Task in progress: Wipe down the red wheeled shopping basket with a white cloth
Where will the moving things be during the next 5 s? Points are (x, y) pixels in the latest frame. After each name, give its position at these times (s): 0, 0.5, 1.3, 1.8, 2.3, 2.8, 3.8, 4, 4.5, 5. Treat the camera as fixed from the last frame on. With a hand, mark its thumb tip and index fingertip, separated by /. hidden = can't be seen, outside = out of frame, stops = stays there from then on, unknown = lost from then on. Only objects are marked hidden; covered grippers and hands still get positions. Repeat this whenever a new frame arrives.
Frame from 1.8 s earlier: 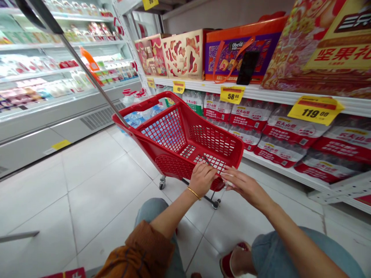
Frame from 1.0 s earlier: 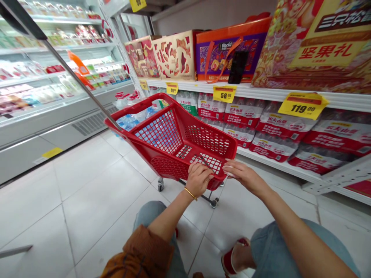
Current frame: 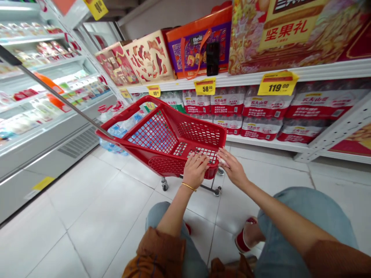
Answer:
red wheeled shopping basket: (174, 144) (177, 141) (179, 140) (183, 140) (187, 137) (190, 137) (192, 137) (190, 139) (191, 140) (195, 139)
small white cloth: (221, 161) (213, 175) (215, 174) (211, 174) (213, 170) (209, 169) (211, 169) (209, 170) (206, 176) (214, 164)
left hand: (208, 167)/(211, 159) (213, 166)/(216, 163) (210, 171)/(217, 164) (210, 171)/(216, 164) (206, 168)/(212, 162) (207, 167)/(209, 160) (204, 168)/(206, 162) (202, 170)/(203, 164) (203, 175)/(202, 163) (208, 174)/(208, 162)
right hand: (220, 164)/(217, 153) (212, 176)/(217, 169) (214, 177)/(220, 169) (209, 176)/(215, 170) (210, 171)/(216, 163) (209, 176)/(211, 168) (208, 174)/(215, 165) (206, 176)/(212, 167) (204, 182)/(210, 171) (208, 173)/(215, 162)

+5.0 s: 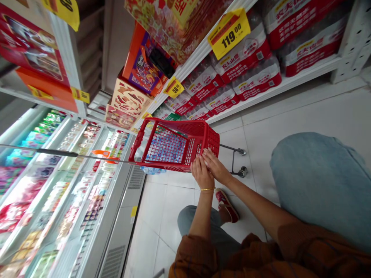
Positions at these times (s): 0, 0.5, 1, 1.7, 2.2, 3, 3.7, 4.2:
small white cloth: (206, 156) (209, 161) (215, 161) (211, 159) (215, 166) (209, 160) (214, 167) (207, 160)
right hand: (207, 165)/(204, 155) (212, 166)/(209, 158) (219, 169)/(214, 162) (210, 169)/(208, 161) (218, 174)/(214, 167) (209, 171)/(206, 164) (217, 175)/(213, 166) (207, 170)/(203, 161)

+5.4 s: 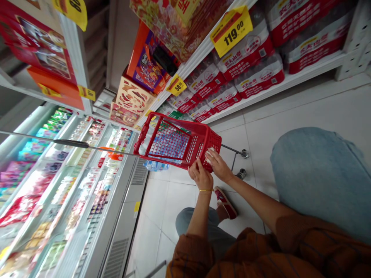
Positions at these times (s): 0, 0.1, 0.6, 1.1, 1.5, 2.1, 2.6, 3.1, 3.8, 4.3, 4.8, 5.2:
small white cloth: (209, 155) (209, 155) (208, 150) (210, 158) (211, 160) (207, 155) (210, 160) (214, 162) (209, 155) (216, 161) (205, 146) (209, 151)
left hand: (203, 170)/(198, 159) (204, 169)/(197, 158) (206, 162)/(201, 151) (203, 162)/(199, 153) (203, 164)/(199, 155) (203, 164)/(199, 156) (202, 164)/(200, 156) (201, 165)/(199, 156) (203, 163)/(199, 155) (203, 165)/(199, 154) (207, 159)/(200, 151) (206, 161)/(199, 149)
right hand: (211, 162)/(206, 153) (210, 163)/(206, 154) (207, 162)/(204, 153) (214, 164)/(207, 157) (215, 167)/(209, 161) (209, 165)/(204, 158) (214, 166)/(208, 160) (217, 170)/(212, 163) (211, 164)/(205, 157) (218, 167)/(214, 159) (205, 157)/(201, 147) (210, 159)/(207, 150)

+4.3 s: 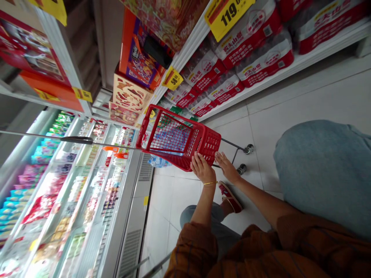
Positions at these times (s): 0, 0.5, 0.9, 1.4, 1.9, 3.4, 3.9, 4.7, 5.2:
small white cloth: (217, 158) (205, 144) (209, 149) (214, 153) (211, 145) (207, 144) (215, 152) (211, 144) (208, 141)
left hand: (203, 163)/(199, 153) (207, 157)/(199, 149) (207, 159)/(198, 148) (208, 155)/(199, 146) (205, 155)/(199, 147) (204, 155)/(198, 148) (207, 157)/(197, 148) (205, 150)/(199, 141) (205, 153)/(200, 142)
right hand: (220, 164)/(215, 156) (206, 156)/(200, 146) (211, 157)/(207, 148) (216, 158)/(212, 149) (211, 153)/(206, 144) (206, 155)/(200, 147) (218, 159)/(213, 152) (211, 153)/(208, 144) (207, 153)/(205, 142)

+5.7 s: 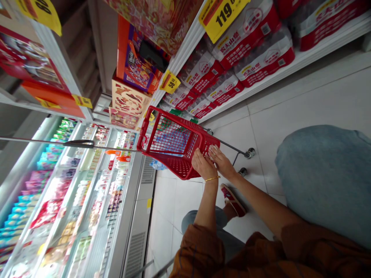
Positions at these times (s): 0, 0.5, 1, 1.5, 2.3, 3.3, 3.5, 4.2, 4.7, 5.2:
red wheeled shopping basket: (180, 144) (180, 143) (180, 143) (179, 144) (176, 148) (176, 147) (176, 147) (176, 146) (175, 146) (172, 146)
small white cloth: (211, 152) (217, 152) (206, 148) (215, 153) (206, 156) (212, 159) (215, 159) (209, 157) (216, 159) (201, 150)
left hand: (205, 154)/(197, 148) (204, 155)/(197, 149) (203, 156)/(197, 150) (203, 159)/(197, 152) (200, 169)/(195, 162) (206, 165)/(195, 159) (204, 163)/(195, 158) (204, 162)/(196, 157) (204, 161)/(196, 156) (200, 157)/(195, 148)
right hand: (214, 159)/(209, 151) (219, 161)/(214, 152) (208, 158)/(202, 150) (217, 160)/(212, 152) (209, 163)/(203, 154) (215, 165)/(210, 155) (218, 165)/(212, 156) (212, 162)/(206, 153) (220, 163)/(213, 155) (203, 153)/(197, 145)

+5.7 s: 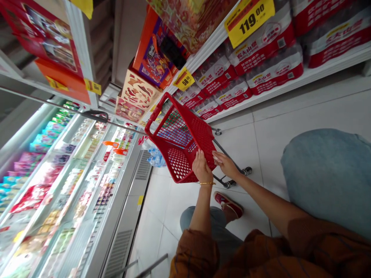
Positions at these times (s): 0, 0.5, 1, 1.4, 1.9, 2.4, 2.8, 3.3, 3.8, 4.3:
red wheeled shopping basket: (182, 141) (182, 142) (180, 143) (180, 143) (178, 140) (179, 138) (180, 135) (180, 136) (181, 134) (182, 133)
small white cloth: (215, 158) (215, 166) (214, 173) (212, 172) (210, 169) (208, 168) (200, 162) (206, 164) (213, 165) (202, 163)
left hand: (204, 161)/(202, 150) (203, 170)/(203, 160) (200, 174)/(201, 167) (197, 171)/(199, 164) (195, 168)/(197, 163) (195, 166)/(196, 157) (198, 168)/(195, 158) (201, 167)/(196, 158) stops
right hand: (215, 160)/(211, 153) (214, 169)/(210, 160) (212, 174)/(209, 165) (209, 172)/(208, 163) (208, 170)/(206, 161) (204, 170)/(205, 161) (200, 165)/(197, 155) (206, 166)/(201, 157) (214, 167)/(210, 158) (204, 166)/(199, 156)

